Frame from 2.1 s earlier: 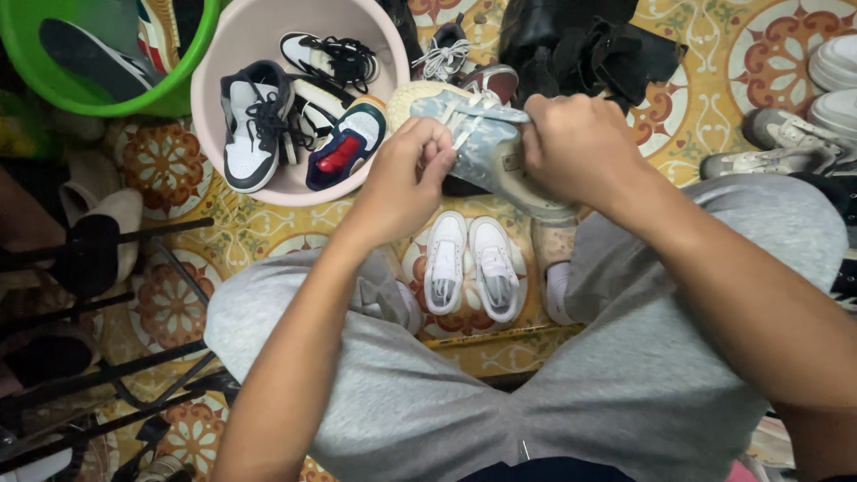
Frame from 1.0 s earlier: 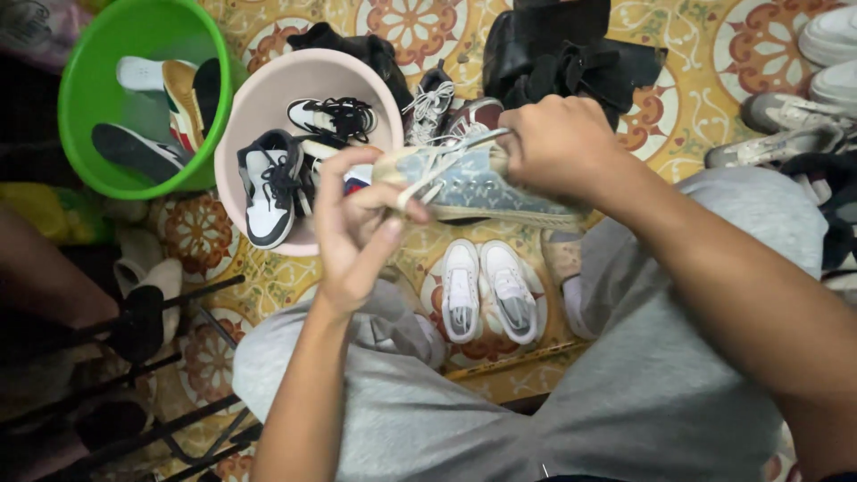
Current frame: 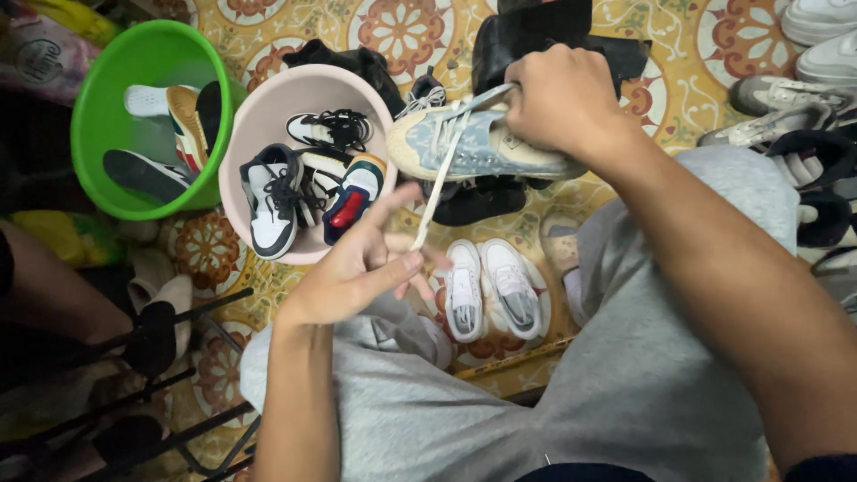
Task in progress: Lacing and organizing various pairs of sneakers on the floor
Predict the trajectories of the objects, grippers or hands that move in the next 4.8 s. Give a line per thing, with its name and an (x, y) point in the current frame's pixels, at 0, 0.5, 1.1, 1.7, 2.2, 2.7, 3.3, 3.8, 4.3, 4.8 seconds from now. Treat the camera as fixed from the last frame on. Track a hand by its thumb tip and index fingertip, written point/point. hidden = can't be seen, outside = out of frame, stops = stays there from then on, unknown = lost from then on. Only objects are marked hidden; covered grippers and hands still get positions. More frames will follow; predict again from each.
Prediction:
light blue patterned sneaker: (482, 145) (508, 119) (556, 78) (494, 99) (440, 176) (408, 210) (467, 234) (488, 251) (469, 236) (483, 254)
cream shoelace: (438, 187) (457, 186) (481, 164) (462, 141) (407, 148) (379, 163) hidden hidden (432, 132) (388, 191)
left hand: (416, 271)/(422, 188) (452, 292)/(441, 291) (455, 318)/(462, 305) (455, 242)/(450, 244) (398, 172)/(395, 174) (338, 169)/(339, 166) unknown
right hand: (516, 96)/(525, 90) (552, 74)/(553, 66) (601, 43)/(607, 39) (544, 75)/(545, 69) (478, 150)/(485, 152) (444, 206)/(433, 201) (513, 234)/(499, 223) (514, 248)/(506, 238) (485, 234)/(487, 234) (496, 241)/(494, 239)

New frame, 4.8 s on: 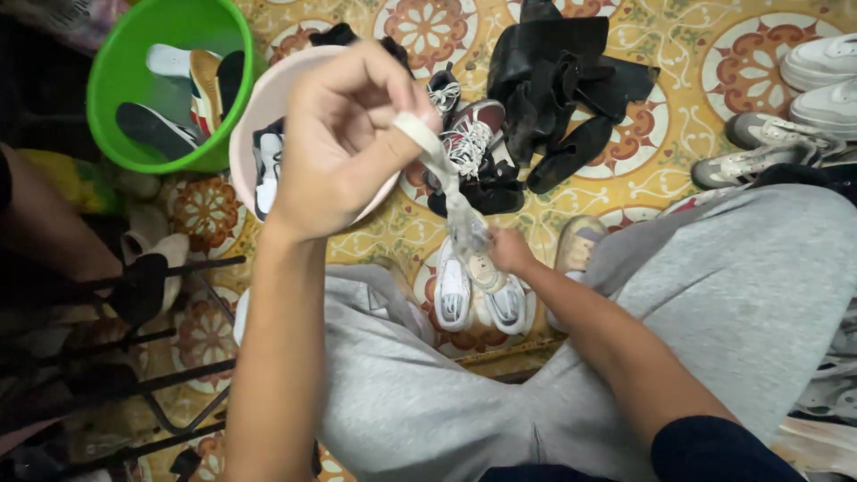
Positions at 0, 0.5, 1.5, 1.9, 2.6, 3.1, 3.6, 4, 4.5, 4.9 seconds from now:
cream shoelace: (439, 161) (450, 167) (513, 95) (462, 120) (407, 139) (444, 166) (467, 227) (495, 255) (494, 246) hidden
left hand: (428, 133)/(401, 111) (435, 152)/(425, 146) (381, 121)/(358, 81) (503, 158)/(495, 143) (347, 61)/(377, 74) (400, 78)/(416, 82) (437, 107)/(430, 93) (439, 126)/(423, 110) (444, 145)/(427, 123) (448, 153)/(430, 125)
right hand: (493, 247)/(492, 244) (463, 166)/(449, 176) (521, 55)/(517, 66) (440, 123)/(443, 128) (444, 150)/(435, 165) (431, 187)/(407, 140) (454, 222)/(460, 230) (487, 264)/(494, 250) (488, 250)/(490, 237) (483, 251)/(479, 231)

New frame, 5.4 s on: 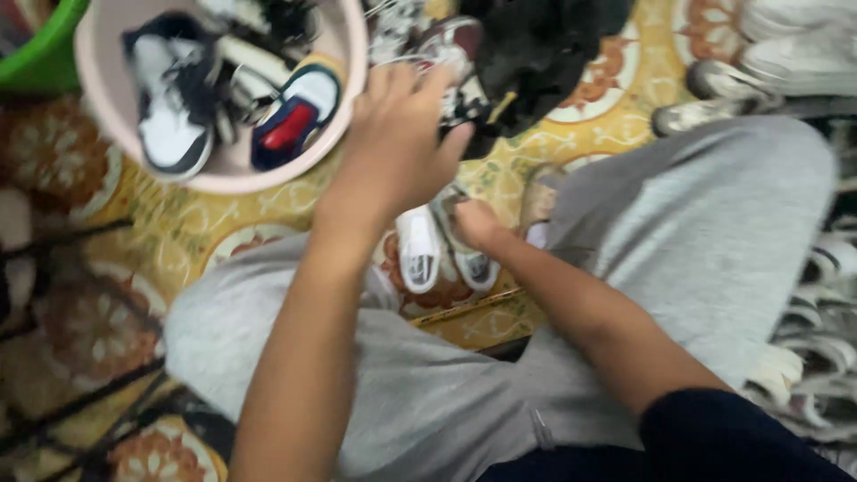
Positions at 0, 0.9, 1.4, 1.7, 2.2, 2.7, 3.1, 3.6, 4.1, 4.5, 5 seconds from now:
light blue patterned sneaker: hidden (645, 263) (645, 263) (645, 263) hidden hidden hidden hidden outside (361, 139) (433, 101)
cream shoelace: hidden (644, 252) (644, 252) (644, 252) hidden hidden hidden hidden hidden (444, 59) (427, 88)
left hand: (458, 130)/(447, 79) (391, 88)/(394, 51) (232, 92)/(260, 49) (351, 76)/(356, 52) (786, 419)/(759, 419) (599, 406)/(637, 444) (508, 438)/(529, 447) (414, 218)/(435, 203) (449, 139)/(463, 124) (401, 114)/(407, 95) (393, 103)/(420, 132)
right hand: (457, 224)/(458, 220) (405, 100)/(394, 73) (358, 228)/(337, 110) (532, 204)/(533, 140) (613, 213)/(611, 218) (622, 206)/(625, 206) (669, 155)/(675, 153) (729, 60)/(739, 54) outside (426, 42)/(429, 30) (406, 113)/(405, 96)

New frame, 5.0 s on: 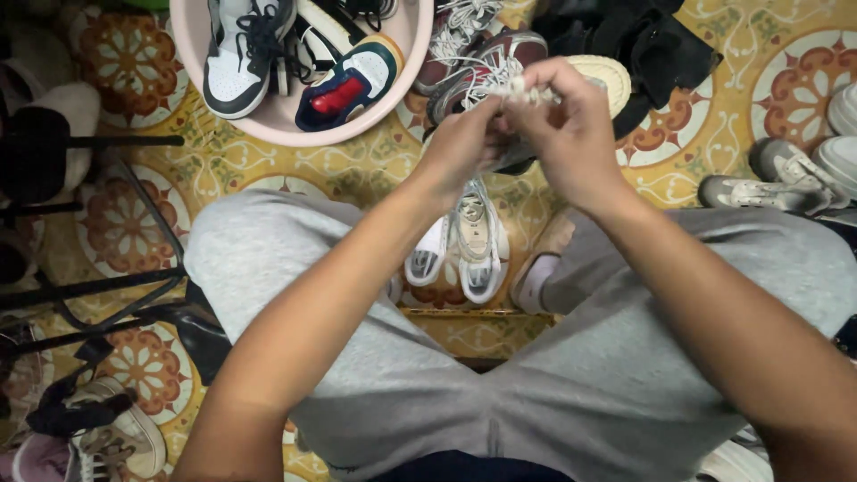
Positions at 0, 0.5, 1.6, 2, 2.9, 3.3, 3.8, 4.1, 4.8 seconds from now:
light blue patterned sneaker: (556, 100) (467, 38) (441, 69) (455, 75) (464, 61) (474, 58) (463, 57) (446, 31) (463, 24)
cream shoelace: (525, 94) (488, 90) (482, 101) (491, 109) (484, 109) (488, 110) (504, 95) (481, 96) (494, 98)
left hand: (496, 96)/(511, 131) (446, 70)/(468, 73) (459, 81)/(468, 104) (473, 87)/(478, 118) (458, 77)/(463, 101) (458, 73)/(460, 100) (447, 67)/(453, 99) (429, 56)/(441, 86) (463, 73)/(470, 109)
right hand: (509, 108)/(515, 93) (495, 152)/(498, 129) (461, 141)/(471, 135) (470, 134)/(478, 131) (501, 107)/(506, 106) (512, 99)/(520, 102) (555, 68)/(552, 92) (523, 97)/(524, 75) (500, 119)/(495, 106)

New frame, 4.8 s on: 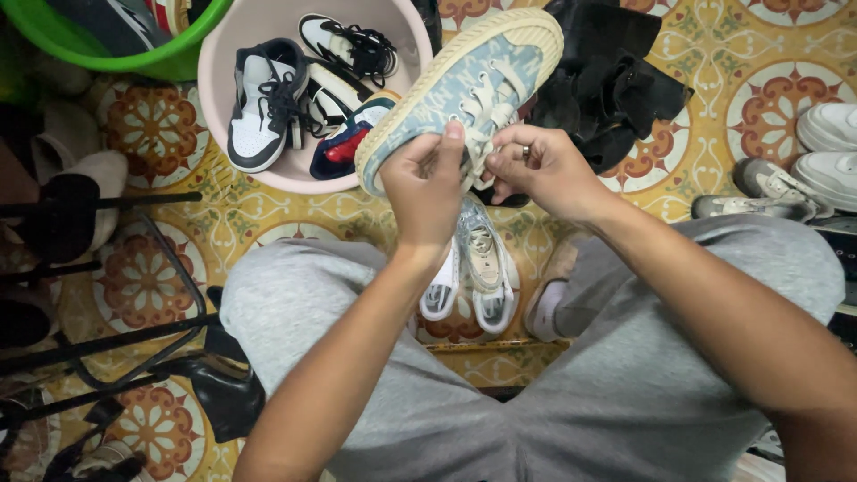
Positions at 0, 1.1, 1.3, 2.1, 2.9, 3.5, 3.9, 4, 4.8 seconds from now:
light blue patterned sneaker: (458, 99) (460, 101) (468, 98) (442, 95) (442, 109) (445, 110) (496, 119) (497, 119) (522, 131)
cream shoelace: (482, 141) (522, 117) (533, 110) (472, 117) (450, 167) (450, 125) (493, 152) (493, 155) (503, 158)
left hand: (454, 125)/(463, 155) (437, 120)/(457, 144) (443, 121)/(463, 130) (430, 117)/(439, 151) (411, 115)/(425, 137) (417, 120)/(426, 139) (463, 144)/(471, 158) (469, 147)/(478, 158) (494, 168)/(496, 154)
right hand: (490, 160)/(484, 149) (587, 92)/(597, 81) (632, 62)/(655, 49) (497, 133)/(512, 102) (469, 312)/(432, 284) (516, 215)/(499, 200) (507, 169)/(503, 160) (496, 177)/(505, 160) (509, 163)/(519, 171)

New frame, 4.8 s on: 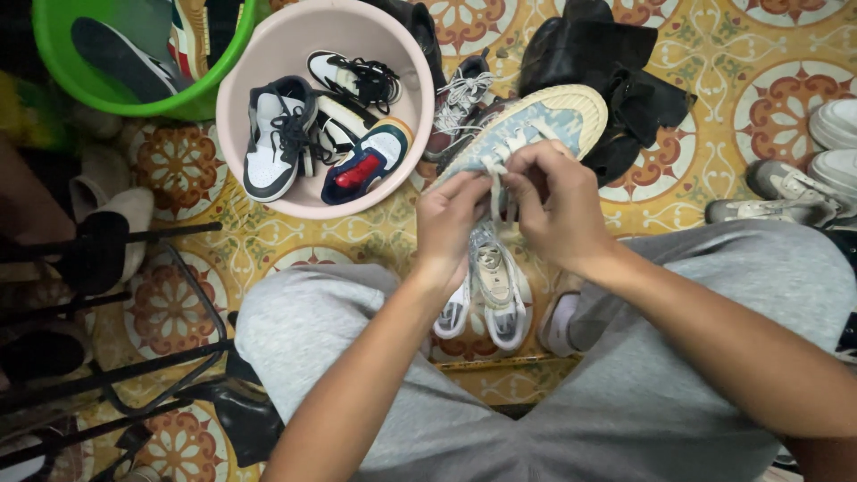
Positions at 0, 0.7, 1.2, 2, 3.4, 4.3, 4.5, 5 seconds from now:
light blue patterned sneaker: (516, 145) (519, 154) (494, 154) (476, 152) (440, 136) (445, 155) (438, 160) (456, 153)
cream shoelace: (498, 171) (502, 174) (478, 180) (469, 185) (454, 212) (464, 186) (475, 184) (460, 134)
left hand: (491, 181)/(493, 168) (486, 179)/(483, 163) (442, 159)/(445, 151) (432, 164)/(434, 155) (387, 148)/(391, 141) (403, 155)/(404, 144) (393, 151)/(395, 143) (432, 157)/(426, 157)
right hand: (503, 176)/(513, 182) (514, 170)/(518, 175) (510, 211)/(510, 191) (507, 220)/(491, 227) (505, 296)/(534, 281) (522, 255)/(541, 258) (545, 270)/(548, 281) (500, 228)/(507, 228)

